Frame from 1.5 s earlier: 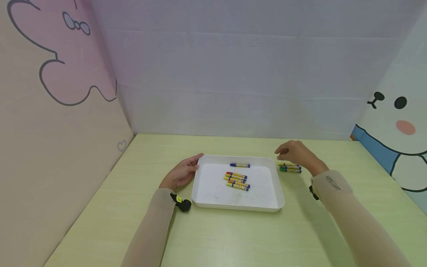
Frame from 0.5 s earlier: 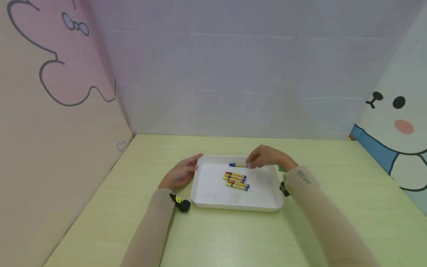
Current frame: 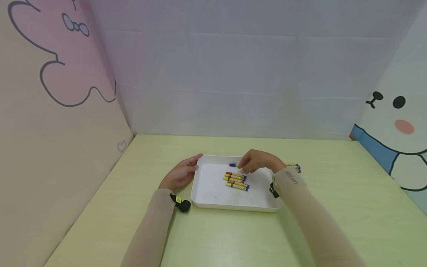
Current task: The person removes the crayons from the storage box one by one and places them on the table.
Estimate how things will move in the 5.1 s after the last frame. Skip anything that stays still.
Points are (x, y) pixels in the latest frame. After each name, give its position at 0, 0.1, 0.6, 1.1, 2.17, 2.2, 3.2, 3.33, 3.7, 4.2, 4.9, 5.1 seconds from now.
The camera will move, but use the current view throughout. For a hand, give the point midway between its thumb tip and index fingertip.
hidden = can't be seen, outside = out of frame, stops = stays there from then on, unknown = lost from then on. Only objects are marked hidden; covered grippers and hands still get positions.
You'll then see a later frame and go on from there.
red crayon: (236, 175) (236, 175) (236, 175) (237, 174) (239, 172) (239, 172) (253, 168) (255, 168) (263, 168) (275, 168) (285, 168) (287, 169)
right hand: (239, 171) (239, 172) (238, 174) (239, 176) (241, 173) (242, 173) (256, 169) (258, 168) (266, 169) (278, 168) (287, 169) (289, 170)

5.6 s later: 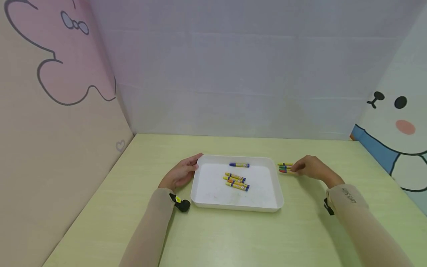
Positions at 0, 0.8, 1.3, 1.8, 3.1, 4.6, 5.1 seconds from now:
right hand: (292, 173) (294, 174) (294, 174) (294, 173) (269, 159) (244, 164) (243, 167)

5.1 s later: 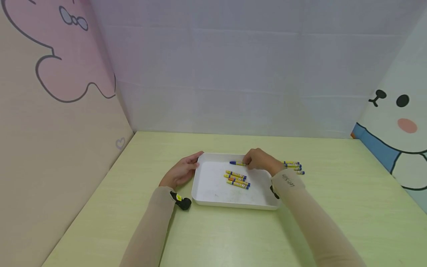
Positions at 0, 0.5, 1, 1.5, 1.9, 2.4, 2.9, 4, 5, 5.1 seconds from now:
blue crayon: (240, 163) (239, 166) (239, 166) (237, 166) (237, 163) (240, 162) (249, 162) (274, 163) (287, 165) (288, 166)
right hand: (244, 166) (241, 169) (241, 169) (240, 168) (240, 166) (243, 164) (252, 164) (278, 164) (290, 167) (292, 167)

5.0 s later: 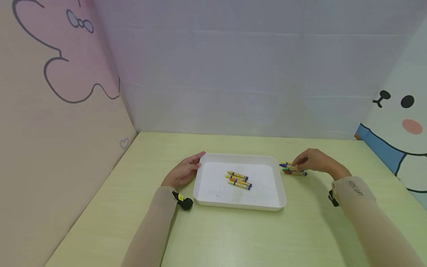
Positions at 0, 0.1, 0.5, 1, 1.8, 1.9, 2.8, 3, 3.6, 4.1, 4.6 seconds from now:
blue crayon: (290, 166) (291, 167) (292, 171) (293, 173) stops
right hand: (292, 168) (294, 168) (295, 171) (297, 175) (298, 177) (298, 177) (294, 173) (291, 169) (276, 160) (261, 159) (250, 163)

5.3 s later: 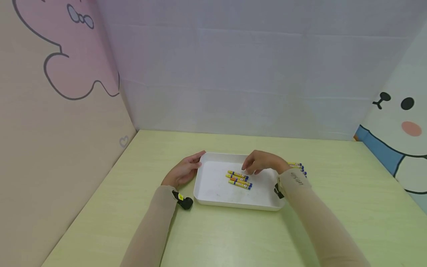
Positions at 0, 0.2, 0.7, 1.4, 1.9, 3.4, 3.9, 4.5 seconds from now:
yellow crayon: (238, 174) (238, 174) (238, 174) (238, 175) (239, 173) (259, 168) (270, 168) (280, 168)
right hand: (244, 172) (243, 173) (242, 176) (242, 176) (244, 174) (264, 170) (274, 169) (285, 170)

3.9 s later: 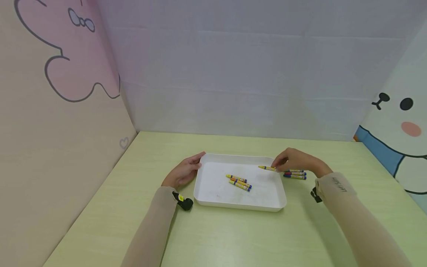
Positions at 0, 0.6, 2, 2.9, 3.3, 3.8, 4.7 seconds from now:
yellow crayon: (269, 168) (280, 169) (295, 178) stops
right hand: (273, 170) (285, 170) (299, 179) (301, 181) (299, 181) (295, 171) (273, 163)

